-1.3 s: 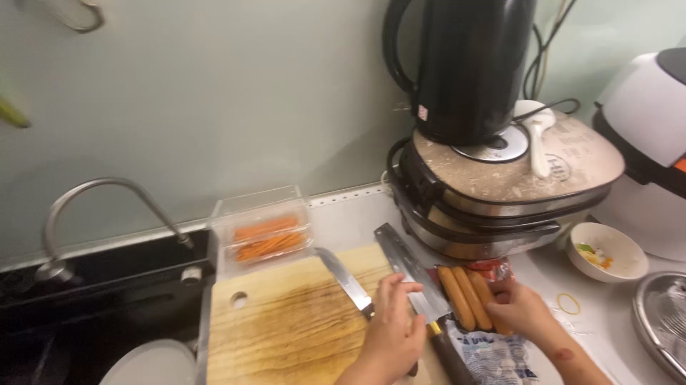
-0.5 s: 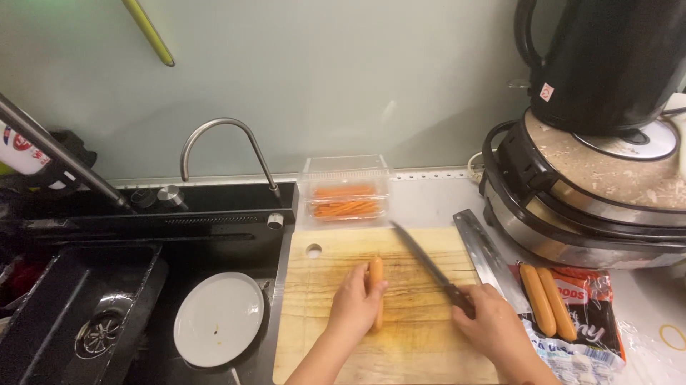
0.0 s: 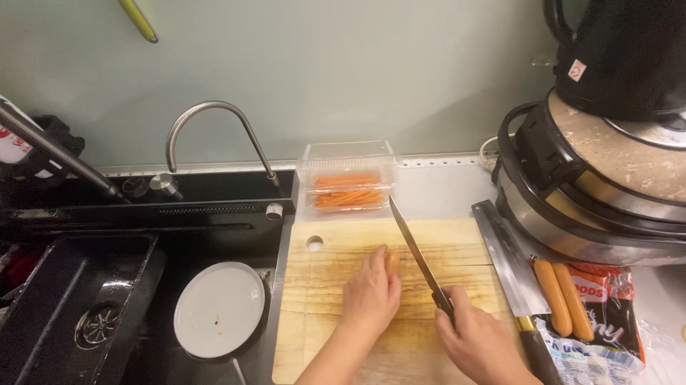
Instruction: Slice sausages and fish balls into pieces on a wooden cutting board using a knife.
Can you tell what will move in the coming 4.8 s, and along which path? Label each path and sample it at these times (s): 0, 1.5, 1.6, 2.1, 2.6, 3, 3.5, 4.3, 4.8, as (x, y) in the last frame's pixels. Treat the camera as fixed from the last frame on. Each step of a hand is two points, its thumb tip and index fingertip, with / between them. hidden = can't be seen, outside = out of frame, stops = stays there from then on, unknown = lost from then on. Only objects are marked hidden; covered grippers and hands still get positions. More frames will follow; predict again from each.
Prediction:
sausage: (390, 273) (402, 280) stops
small pointed knife with dark handle: (429, 278) (432, 307) (443, 327) (436, 298) (423, 280) (445, 307) (431, 292) (438, 302) (428, 288)
left hand: (392, 271)/(383, 248) (408, 252)/(398, 254) (408, 251)/(398, 256) (407, 249)/(400, 260) (408, 250)/(398, 256) stops
right hand: (439, 311)/(450, 299) (433, 334)/(451, 338) (446, 350)/(463, 351) (440, 326)/(459, 334) (426, 305)/(441, 313) (452, 338)/(468, 340) (434, 316)/(453, 323) (444, 332)/(463, 338) (433, 314)/(450, 322)

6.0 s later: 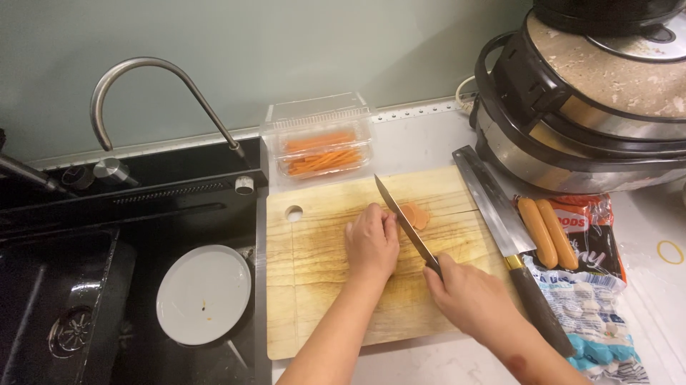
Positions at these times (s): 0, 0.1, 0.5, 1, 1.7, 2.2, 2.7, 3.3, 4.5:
small pointed knife with dark handle: (420, 247) (414, 241) (444, 285) (428, 256) (443, 271) (426, 257) (433, 280) (435, 260) (437, 266)
right hand: (427, 269)/(446, 276) (423, 266)/(441, 273) (457, 312)/(469, 308) (436, 284)/(453, 288) (455, 303)/(472, 305) (434, 283)/(452, 288) (444, 308)/(458, 312) (444, 289)/(461, 291) (446, 295)/(464, 300)

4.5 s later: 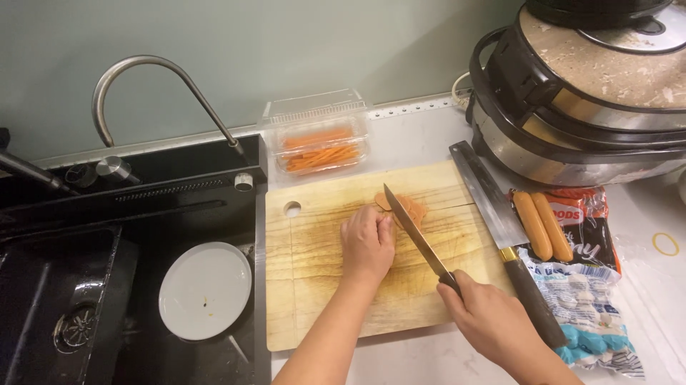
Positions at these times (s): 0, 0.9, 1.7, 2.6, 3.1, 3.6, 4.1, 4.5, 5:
small pointed knife with dark handle: (434, 262) (434, 283) (416, 256) (433, 271) (422, 264) (431, 293) (427, 273) (407, 258) (443, 286)
left hand: (388, 217)/(380, 224) (384, 219)/(378, 225) (384, 221)/(379, 227) (387, 228)/(379, 235) stops
right hand: (442, 290)/(461, 295) (446, 311)/(460, 309) (424, 278)/(442, 286) (444, 304)/(461, 304) (428, 286)/(444, 297) (443, 322)/(458, 328) (435, 302)/(453, 305) (412, 280)/(425, 295) (454, 319)/(470, 333)

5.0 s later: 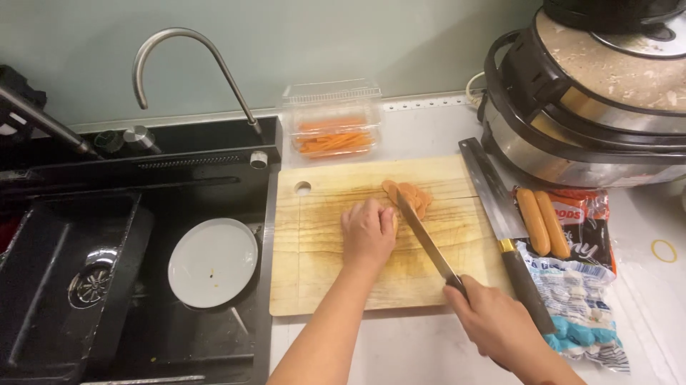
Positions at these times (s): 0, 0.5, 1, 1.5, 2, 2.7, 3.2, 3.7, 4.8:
small pointed knife with dark handle: (441, 264) (424, 252) (417, 265) (456, 245) (423, 244) (419, 247) (408, 238) (428, 269) (424, 269)
left hand: (391, 210)/(383, 215) (390, 211)/(382, 215) (389, 212)/(383, 217) (401, 229)/(382, 218) (389, 215)/(382, 216) (392, 217)/(380, 220) (390, 221)/(378, 224) stops
right hand: (448, 293)/(462, 308) (428, 275)/(442, 291) (422, 289)/(435, 304) (465, 272)/(483, 282) (430, 270)/(446, 275) (426, 274)/(444, 280) (416, 261)/(433, 267) (438, 298)/(456, 301) (432, 297)/(449, 298)

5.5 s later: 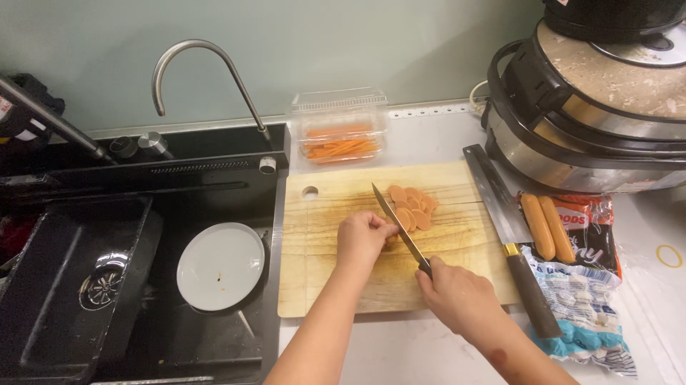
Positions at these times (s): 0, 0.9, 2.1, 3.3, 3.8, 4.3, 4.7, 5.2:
small pointed knife with dark handle: (414, 249) (425, 264) (420, 266) (420, 268) (414, 274) (420, 268) (410, 261) (426, 286)
left hand: (395, 228)/(384, 232) (390, 226)/(382, 232) (383, 227)/(378, 236) (383, 233)/(380, 238) (384, 234)/(379, 237) stops
right hand: (419, 269)/(437, 281) (430, 289)/(450, 293) (427, 292)/(447, 298) (427, 295)/(448, 301) (421, 302)/(441, 304) (429, 296)/(449, 302) (413, 283)/(434, 296) (436, 313)/(454, 316)

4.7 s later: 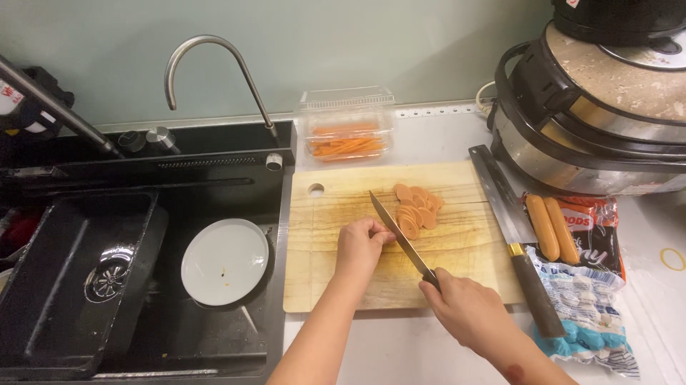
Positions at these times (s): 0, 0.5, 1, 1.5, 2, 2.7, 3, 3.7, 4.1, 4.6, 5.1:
small pointed knife with dark handle: (417, 260) (432, 285) (426, 269) (483, 236) (478, 244) hidden hidden (475, 223) stops
pile of sausage slices: (417, 209) (417, 209) (417, 209) (425, 205) (434, 204) (374, 96) (369, 87) (375, 117) stops
clear plastic clamshell box with carrot sticks: (346, 135) (346, 135) (346, 135) (346, 135) (346, 135) (346, 135) (347, 130) (350, 124) (355, 124) (361, 128) (363, 107)
few loose sausage slices: hidden hidden hidden hidden hidden (399, 213) (399, 213) (400, 216) (405, 226) (384, 115) hidden
left hand: (389, 235)/(386, 239) (386, 234)/(385, 238) (389, 235)/(386, 239) (447, 242)/(405, 180) (449, 217)/(444, 199) (391, 90)/(390, 95) (383, 82)/(373, 85) (379, 137)/(386, 130) (368, 133)/(363, 113) (355, 126)/(358, 123) (430, 161)/(430, 138)
right hand: (421, 281)/(442, 294) (443, 311)/(461, 315) (435, 294)/(454, 303) (487, 269)/(502, 264) (475, 275)/(496, 252) (395, 126)/(401, 112) (390, 129)/(392, 110) (409, 219)/(404, 190) (412, 237)/(397, 221) (380, 114)/(378, 110) (538, 204)/(546, 184)

